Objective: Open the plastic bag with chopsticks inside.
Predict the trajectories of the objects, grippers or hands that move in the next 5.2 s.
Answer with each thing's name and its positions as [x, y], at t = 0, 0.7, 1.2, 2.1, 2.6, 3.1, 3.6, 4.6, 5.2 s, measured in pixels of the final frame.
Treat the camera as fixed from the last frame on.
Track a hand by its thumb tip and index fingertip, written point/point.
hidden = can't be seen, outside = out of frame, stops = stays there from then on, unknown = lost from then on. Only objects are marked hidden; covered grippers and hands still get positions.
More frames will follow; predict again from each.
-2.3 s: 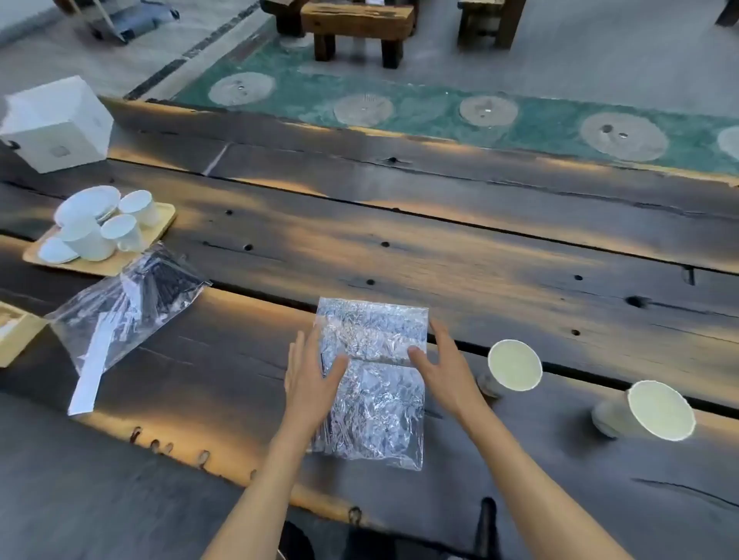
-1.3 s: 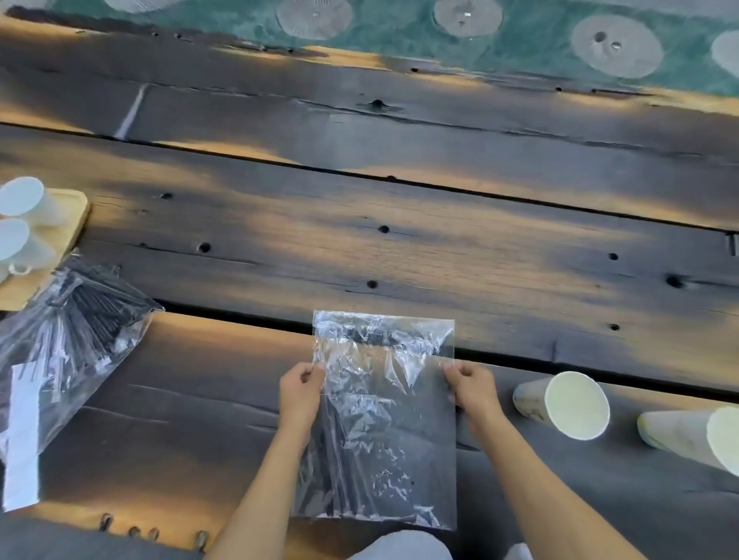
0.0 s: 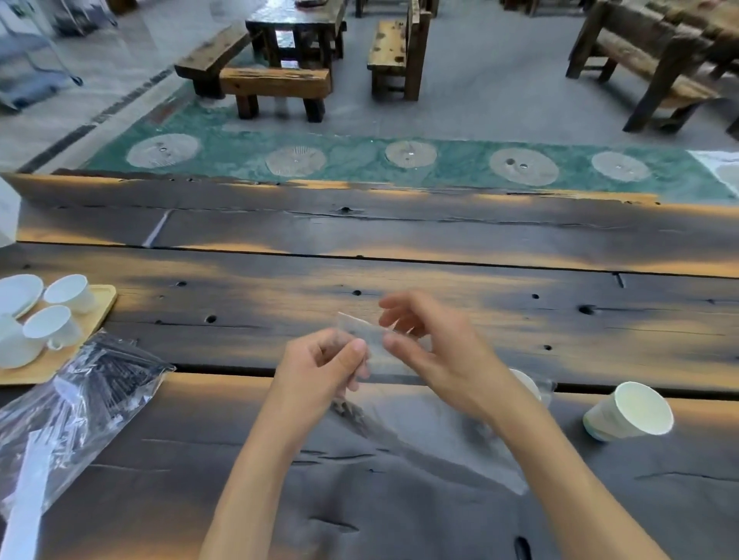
clear plastic bag: [433, 416] [426, 441] [433, 447] [444, 464] [409, 393] [391, 364] [399, 359] [418, 338] [453, 305]
bunch of bare black chopsticks: [364, 425] [344, 435] [358, 432] [356, 477] [347, 434] [395, 411] [413, 417] [394, 392] [411, 378]
bunch of plastic-wrapped chopsticks: [369, 428] [354, 439] [365, 435] [366, 483] [357, 436] [400, 412] [418, 418] [400, 394] [416, 379]
left hand: [362, 338]/[364, 363] [358, 339]/[376, 363] [372, 358]/[386, 364] [418, 363]/[413, 352] [314, 305]/[325, 315] [288, 311]/[303, 315] [364, 311]/[360, 322] [348, 284]/[324, 252] [396, 354]/[385, 338]
right hand: [386, 338]/[380, 314] [367, 354]/[372, 345] [376, 350]/[376, 347] [392, 347]/[398, 360] [511, 340]/[492, 331] [471, 313]/[468, 336] [465, 313]/[465, 338] [490, 278]/[474, 297] [533, 246]/[524, 259]

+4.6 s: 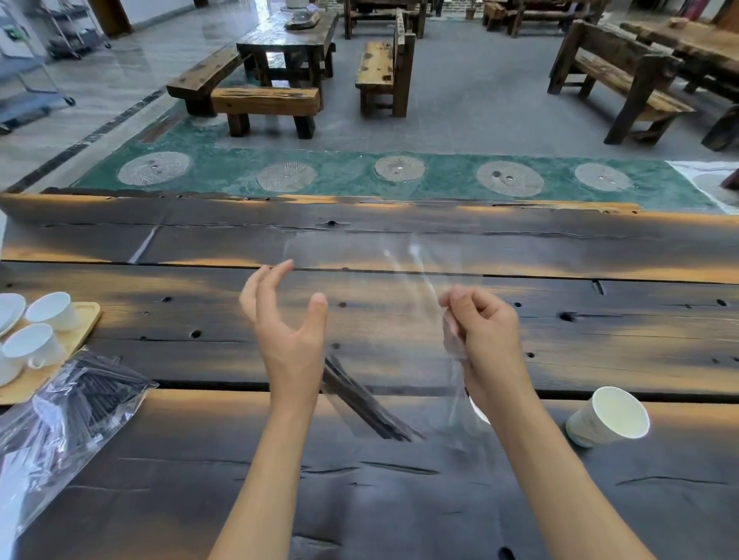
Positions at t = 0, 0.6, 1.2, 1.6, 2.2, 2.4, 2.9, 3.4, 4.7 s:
clear plastic bag: [387, 346] [423, 314] [429, 357] [426, 368] [433, 457] [446, 461] [446, 454] [429, 434] [407, 420]
bunch of bare black chopsticks: [364, 401] [380, 386] [335, 396] [333, 398] [325, 414] [328, 416] [337, 419] [345, 419] [407, 340]
bunch of plastic-wrapped chopsticks: [369, 402] [386, 387] [342, 399] [340, 400] [332, 417] [334, 419] [343, 422] [351, 422] [411, 341]
left hand: [319, 296]/[295, 265] [367, 363]/[362, 348] [362, 399]/[363, 389] [358, 407]/[362, 401] [364, 415]/[357, 406] [370, 415]/[362, 407] [371, 385]/[387, 386] [375, 366]/[373, 370] [347, 371]/[357, 378]
right hand: [455, 287]/[440, 306] [491, 255]/[481, 267] [538, 253]/[539, 228] [454, 282]/[441, 278] [449, 376]/[408, 364] [456, 389]/[407, 366] [412, 415]/[383, 402] [376, 380]/[376, 384] [403, 327]/[409, 333]

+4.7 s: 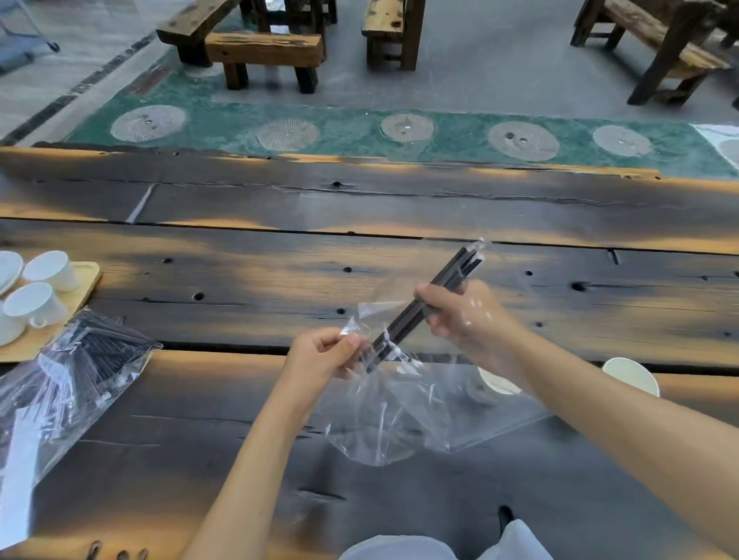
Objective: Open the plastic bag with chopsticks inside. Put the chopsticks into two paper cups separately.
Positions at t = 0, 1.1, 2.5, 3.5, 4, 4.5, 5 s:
clear plastic bag: [416, 387] [269, 377] [257, 383] stops
bunch of bare black chopsticks: [420, 307] [410, 412] [398, 414] [399, 411] [406, 409] [402, 404] [405, 393]
bunch of plastic-wrapped chopsticks: [425, 308] [412, 411] [407, 406] stops
left hand: [356, 337]/[366, 345] [235, 413]/[238, 417] [368, 411]/[369, 414] [384, 405]/[383, 406] [391, 410]/[386, 412] [380, 398]/[377, 400] [380, 384]/[389, 394]
right hand: [416, 293]/[422, 299] [411, 395]/[419, 396] [436, 413]/[439, 422] [400, 408]/[406, 405] [418, 409]/[418, 409] [407, 398]/[412, 399] [405, 394]/[406, 396]

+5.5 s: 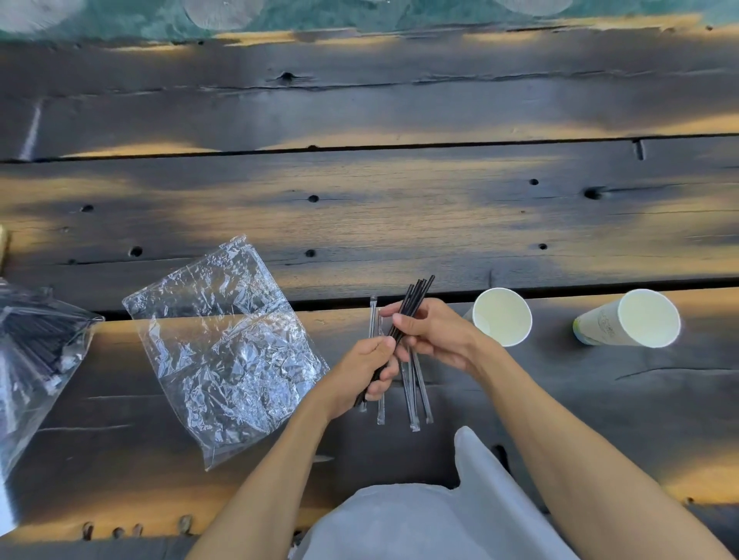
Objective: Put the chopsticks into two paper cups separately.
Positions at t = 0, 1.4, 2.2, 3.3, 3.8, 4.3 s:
bunch of bare black chopsticks: [398, 333] [506, 313] [516, 304] stops
bunch of plastic-wrapped chopsticks: [398, 375] [398, 375] [396, 368] [511, 384] outside [678, 311]
left hand: [393, 337]/[404, 359] [362, 356]/[361, 353] [392, 360]/[392, 355] [505, 388]/[516, 408] [551, 424]/[537, 359] [542, 429]/[540, 360]
right hand: [390, 319]/[382, 317] [540, 249]/[538, 233] [403, 361]/[397, 353] [511, 371]/[514, 379] outside [682, 306]/[683, 309]

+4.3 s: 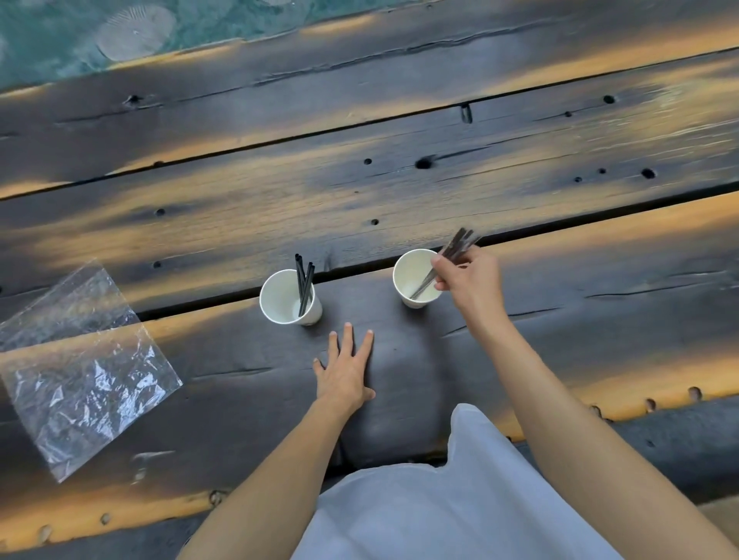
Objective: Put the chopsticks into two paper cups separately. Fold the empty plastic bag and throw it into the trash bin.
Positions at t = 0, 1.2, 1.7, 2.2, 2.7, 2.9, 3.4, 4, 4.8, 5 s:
clear plastic bag: [83, 369] [92, 363] [156, 332] [173, 343] [176, 333] [185, 327] [190, 322] [194, 332] [212, 340] [210, 342]
bunch of plastic-wrapped chopsticks: [445, 263] [427, 265] stops
left hand: [371, 394]/[368, 330] [158, 424]/[126, 404] [205, 411]/[191, 376] [102, 421]/[95, 414] [112, 414]/[112, 419] [129, 419]/[133, 426] [121, 429]/[125, 424] [141, 421]/[122, 439] [107, 320]/[96, 312] [106, 321]/[107, 313]
right hand: [436, 258]/[439, 261] [247, 371]/[247, 374] [216, 362]/[221, 359] [233, 360]/[230, 368] [218, 367]/[215, 372] [225, 355]/[220, 360] [242, 352]/[235, 358] [241, 335]/[254, 342] [222, 264]/[223, 255] [221, 269]/[213, 266]

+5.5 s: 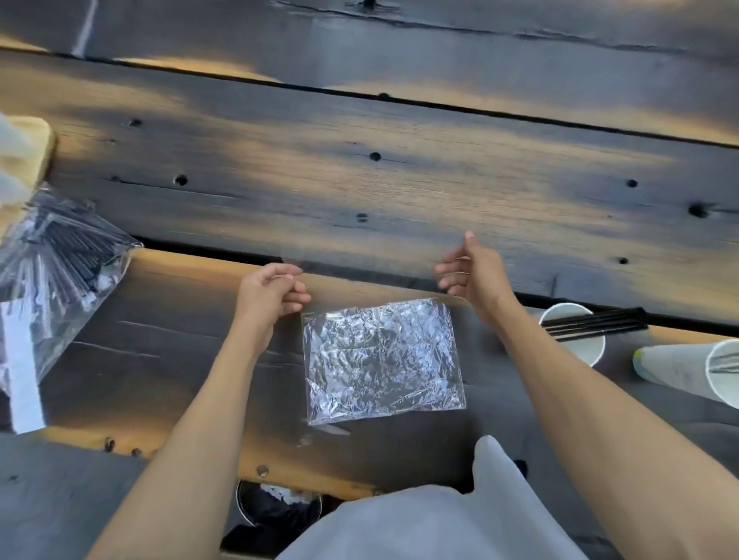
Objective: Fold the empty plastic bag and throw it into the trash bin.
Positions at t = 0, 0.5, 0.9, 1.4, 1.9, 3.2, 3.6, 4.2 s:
clear plastic bag: [379, 329] [375, 376] [379, 374] [376, 374] [373, 367] [411, 340] stops
left hand: [289, 280]/[300, 275] [295, 365]/[293, 357] [305, 388]/[296, 375] [349, 404]/[354, 405] [319, 420]/[324, 424] [361, 315]/[354, 319] [366, 313]/[359, 308] [363, 317]/[365, 318]
right hand: [465, 234]/[444, 261] [447, 349]/[458, 337] [453, 364]/[462, 362] [402, 398]/[396, 408] [441, 394]/[435, 402] [461, 321]/[464, 304] [458, 322]/[462, 304] [461, 321]/[467, 297]

